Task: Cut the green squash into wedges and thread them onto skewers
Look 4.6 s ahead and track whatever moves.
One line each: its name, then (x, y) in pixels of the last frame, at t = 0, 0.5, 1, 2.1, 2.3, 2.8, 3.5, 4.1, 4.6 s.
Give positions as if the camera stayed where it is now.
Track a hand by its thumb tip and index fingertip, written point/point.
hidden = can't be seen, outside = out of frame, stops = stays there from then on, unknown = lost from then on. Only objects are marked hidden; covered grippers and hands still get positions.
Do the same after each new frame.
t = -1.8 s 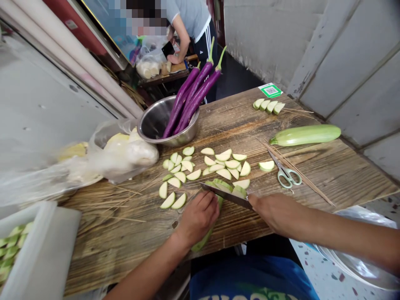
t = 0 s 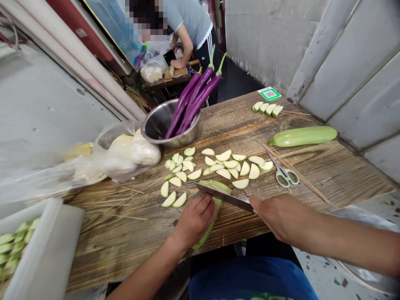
kitchen knife: (229, 199) (227, 201) (229, 189) (227, 191) (226, 194) (226, 197) (224, 198) (223, 201) (224, 198)
left hand: (214, 210)/(218, 205) (214, 212)/(219, 206) (210, 214)/(215, 208) (209, 217)/(215, 209) (211, 210)/(217, 205) (212, 209)/(216, 204) (211, 212)/(215, 206) (211, 211)/(214, 206) (209, 216)/(214, 209)

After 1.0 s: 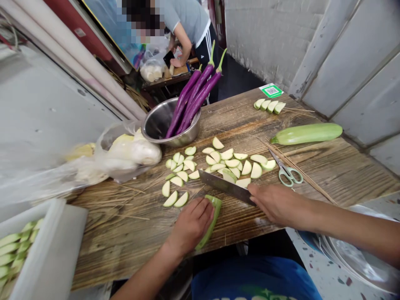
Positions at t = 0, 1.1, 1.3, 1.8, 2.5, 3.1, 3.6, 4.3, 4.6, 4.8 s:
kitchen knife: (230, 188) (229, 191) (227, 194) (227, 197) (226, 198) (224, 201) (225, 198) (225, 204) (228, 195) (230, 184)
left hand: (212, 214)/(216, 208) (210, 217)/(216, 209) (213, 210)/(218, 205) (213, 209)/(218, 204) (212, 212)/(216, 207) (212, 211)/(216, 206) (211, 216)/(216, 209) (213, 216)/(217, 211) (213, 219)/(216, 210) (213, 234)/(215, 215)
right hand: (254, 199)/(254, 198) (252, 199)/(252, 199) (256, 206)/(254, 205) (261, 211)/(252, 207) (255, 210)/(253, 208) (261, 219)/(249, 210) (253, 208)/(253, 207) (258, 217)/(250, 212) (250, 201)/(249, 199) (251, 191)/(249, 187)

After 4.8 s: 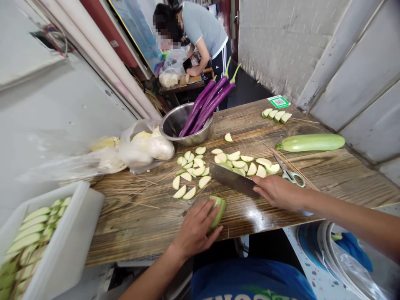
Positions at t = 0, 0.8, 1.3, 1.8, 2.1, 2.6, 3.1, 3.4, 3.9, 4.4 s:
kitchen knife: (236, 181) (233, 197) (233, 197) (233, 196) (234, 194) (233, 199) (234, 191) (231, 201) (232, 201) (232, 194)
halved green squash: (216, 212) (222, 210) (223, 209) (221, 208) (222, 207) (222, 208) (220, 209) (222, 207) (222, 207) (218, 211)
right hand: (256, 189)/(254, 186) (272, 211)/(260, 207) (274, 212)/(262, 207) (256, 200)/(255, 200) (261, 204)/(260, 203) (264, 210)/(259, 207) (255, 201)/(257, 201) (261, 212)/(260, 213) (261, 213)/(257, 211) (255, 203)/(257, 203)

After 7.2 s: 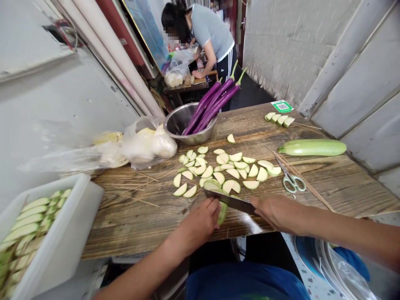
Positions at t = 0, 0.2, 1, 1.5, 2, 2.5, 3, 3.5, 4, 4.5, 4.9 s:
kitchen knife: (233, 203) (234, 199) (234, 202) (237, 199) (236, 204) (243, 184) (241, 198) (235, 205) (235, 204) (237, 198) (237, 204)
green squash wedge: hidden hidden hidden hidden (249, 219) (254, 212) (259, 196) stops
left hand: (220, 224)/(223, 207) (219, 223)/(223, 207) (219, 220)/(223, 208) (216, 218)/(225, 209) (217, 215)/(224, 210) (249, 225)/(252, 216) (215, 228)/(227, 215) (214, 222)/(223, 210) (216, 218)/(223, 210) (219, 218)/(223, 210) (220, 217)/(225, 211)
right hand: (260, 212)/(257, 212) (257, 207)/(257, 207) (265, 215)/(260, 212) (261, 208)/(260, 207) (264, 217)/(263, 216) (271, 199)/(271, 198) (273, 213)/(273, 213) (263, 217)/(264, 218) (263, 216)/(263, 216) (260, 209)/(260, 209) (265, 216)/(266, 217)

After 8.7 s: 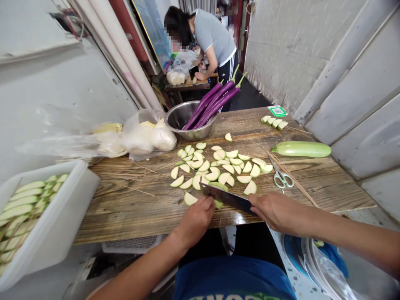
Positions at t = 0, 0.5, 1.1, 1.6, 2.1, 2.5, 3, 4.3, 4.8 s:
kitchen knife: (228, 197) (228, 202) (229, 203) (227, 203) (228, 200) (229, 177) (235, 185) (249, 132) (238, 124)
halved green squash: (217, 203) (216, 203) (216, 204) (216, 204) (215, 204) (179, 182) (143, 193) (140, 191) (140, 191)
left hand: (212, 209)/(218, 205) (212, 208)/(218, 205) (211, 211)/(218, 207) (210, 213)/(218, 206) (214, 210)/(216, 206) (180, 192)/(184, 187) (151, 193)/(149, 186) (196, 215)/(196, 200) (196, 213)/(191, 198)
right hand: (254, 209)/(255, 210) (251, 210)/(251, 209) (252, 211)/(253, 211) (251, 214)/(250, 213) (248, 205)/(249, 205) (255, 190)/(256, 187) (259, 191)/(259, 191) (258, 142)/(261, 137) (243, 133)/(248, 128)

